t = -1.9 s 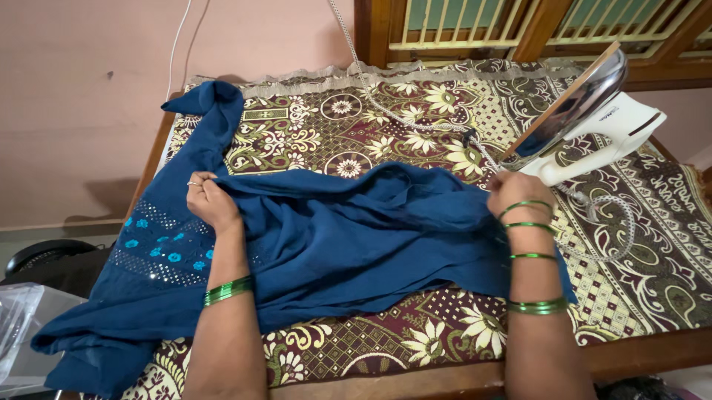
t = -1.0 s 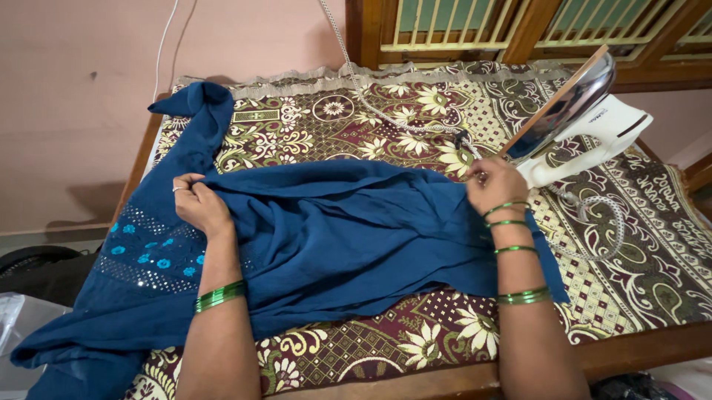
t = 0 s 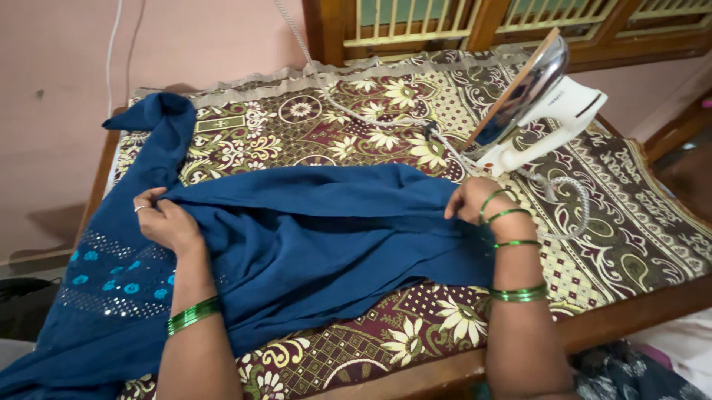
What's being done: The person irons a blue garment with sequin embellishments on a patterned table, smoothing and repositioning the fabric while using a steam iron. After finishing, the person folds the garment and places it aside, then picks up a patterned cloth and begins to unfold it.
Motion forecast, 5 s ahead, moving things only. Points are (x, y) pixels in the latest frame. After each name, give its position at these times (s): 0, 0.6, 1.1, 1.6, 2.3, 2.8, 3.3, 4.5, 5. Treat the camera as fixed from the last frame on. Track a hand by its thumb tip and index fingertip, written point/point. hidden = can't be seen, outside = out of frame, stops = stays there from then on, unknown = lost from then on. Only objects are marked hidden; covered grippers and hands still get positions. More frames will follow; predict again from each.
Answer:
blue sequined garment: (278, 247) (280, 248) (274, 267) (307, 274) (319, 286) (319, 339) (277, 236) stops
left hand: (161, 202)/(161, 191) (164, 201)/(164, 191) (191, 194)/(200, 185) (221, 274)/(204, 247) (4, 274)/(21, 285) (50, 261)/(76, 228) (181, 223)/(175, 208) (171, 323)/(176, 312) (202, 340)/(195, 317)
right hand: (467, 216)/(450, 217) (447, 230)/(446, 223) (518, 215)/(522, 207) (680, 161)/(678, 161) (626, 157)/(616, 158) (539, 207)/(529, 211) (441, 220)/(431, 183) (494, 283)/(492, 272) (524, 277)/(524, 249)

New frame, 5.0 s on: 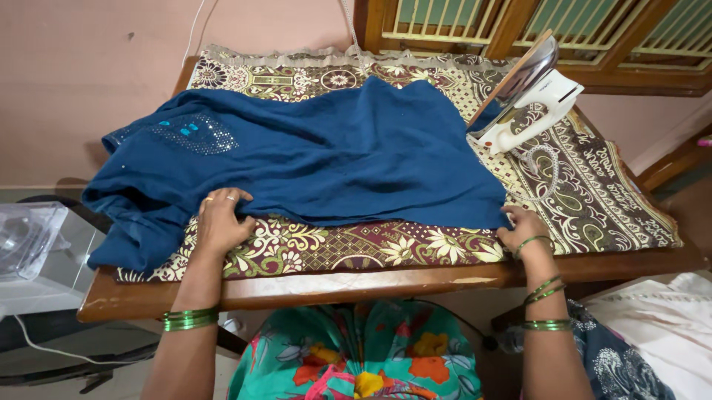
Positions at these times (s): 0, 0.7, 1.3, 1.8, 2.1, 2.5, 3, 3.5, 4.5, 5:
left hand: (248, 218)/(247, 199) (237, 208)/(243, 196) (230, 207)/(239, 197) (222, 207)/(229, 197) (210, 207)/(218, 199) (210, 205)/(216, 200) (205, 205)/(211, 199) stops
right hand: (501, 231)/(504, 210) (523, 118)/(521, 103) (495, 215)/(493, 203) (497, 206)/(494, 197) (503, 205)/(499, 199) (500, 204)/(507, 204) (543, 197)/(548, 195) (505, 209)/(508, 200) (514, 208)/(515, 200) (519, 234)/(518, 225)

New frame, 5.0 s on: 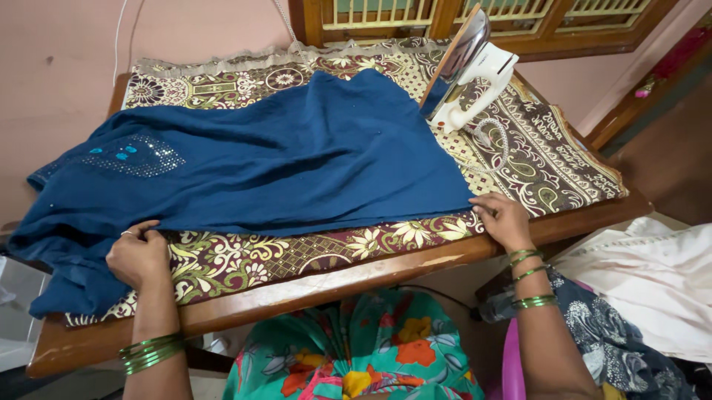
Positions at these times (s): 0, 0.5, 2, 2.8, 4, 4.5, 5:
blue sequined garment: (250, 167) (256, 170) (245, 105) (241, 167) (258, 176) stops
white steam iron: (469, 76) (469, 76) (469, 76) (469, 76) (469, 76) (469, 76) (461, 62)
left hand: (148, 231)/(153, 226) (162, 218)/(158, 217) outside (128, 238)/(137, 228) (279, 212)/(255, 185) (244, 202)/(206, 179) (282, 162)/(256, 143)
right hand: (473, 209)/(471, 200) (457, 208)/(458, 198) (510, 8)/(522, 14) (475, 181)/(474, 173) (376, 200)/(385, 169) (425, 179)/(442, 155) (463, 97)/(491, 90)

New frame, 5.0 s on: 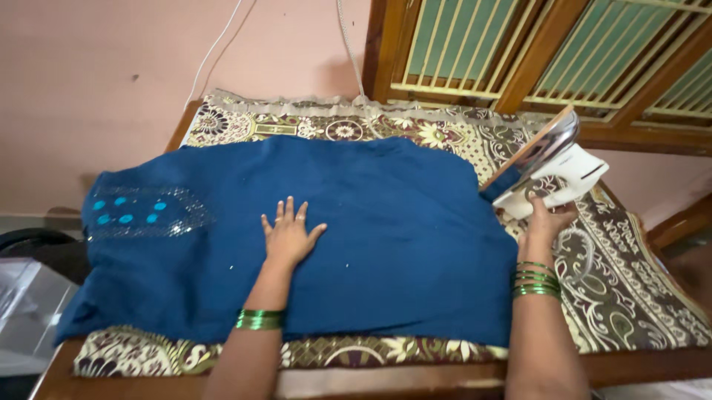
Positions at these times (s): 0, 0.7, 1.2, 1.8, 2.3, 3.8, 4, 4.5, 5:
white steam iron: (547, 169) (544, 168) (473, 207) (409, 246) (380, 322) outside outside outside outside
left hand: (325, 227)/(302, 201) (316, 226)/(295, 201) (309, 228)/(277, 203) (309, 227)/(277, 203) (305, 272)/(298, 247) (301, 349)/(294, 343) (301, 353)/(288, 350) (303, 354)/(301, 340) (299, 359)/(295, 353)
right hand: (533, 194)/(566, 194) (573, 188)/(575, 182) (509, 196)/(514, 182) (451, 237)/(450, 216) (419, 264)/(431, 247) (463, 287)/(479, 248) (465, 289)/(483, 262) (499, 311)/(522, 291) (499, 311)/(520, 291)

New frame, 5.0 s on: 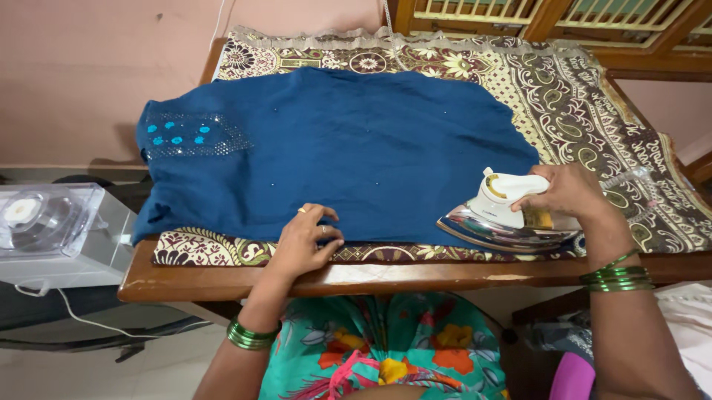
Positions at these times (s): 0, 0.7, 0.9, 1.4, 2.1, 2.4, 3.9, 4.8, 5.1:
white steam iron: (506, 213) (414, 226) (415, 225) (453, 207) (431, 208) (505, 195) (414, 126) (393, 121) (382, 164)
left hand: (340, 244)/(336, 240) (311, 206)/(300, 220) (295, 209)/(282, 218) (290, 183)/(278, 175) (285, 179)/(290, 170) (289, 179)/(292, 170) (331, 151)/(318, 131) (292, 148)/(267, 132) (290, 148)/(270, 132)
right hand: (515, 210)/(535, 193) (408, 227)/(440, 203) (408, 225)/(435, 202) (448, 204)/(470, 190) (412, 202)/(443, 184) (495, 191)/(527, 179) (401, 120)/(434, 104) (380, 112)/(410, 101) (371, 164)/(398, 144)

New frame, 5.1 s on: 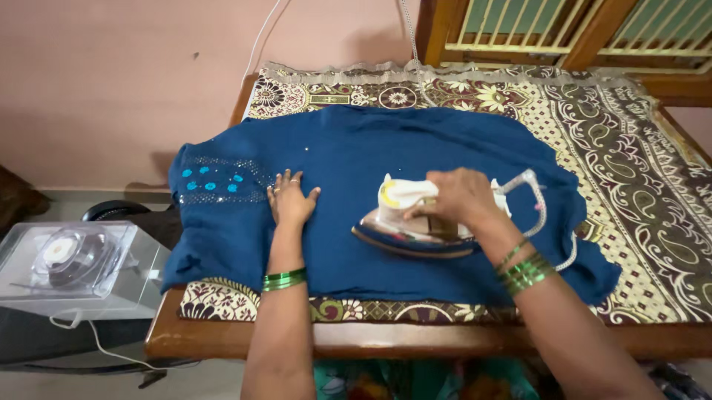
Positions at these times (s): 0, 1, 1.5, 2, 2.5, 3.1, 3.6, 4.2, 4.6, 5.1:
blue sequined garment: (362, 206) (362, 206) (362, 206) (361, 211) (369, 223) (358, 221) stops
white steam iron: (417, 217) (390, 168) (402, 122) (423, 119) (419, 116) (379, 96) (412, 97) (370, 92) (429, 101) (396, 94)
left hand: (318, 190)/(298, 172) (349, 195)/(345, 195) (376, 220)/(363, 187) (331, 106)/(314, 101) (341, 110)/(334, 104) (316, 96)/(311, 99) (316, 111)/(311, 111) stops
right hand: (405, 218)/(435, 195) (363, 155)/(407, 144) (379, 108)/(418, 99) (406, 111)/(438, 96) (405, 110)/(432, 88) (362, 90)/(395, 73) (397, 91)/(431, 74) (354, 84)/(385, 67) (419, 97)/(445, 83) (378, 80)/(409, 70)

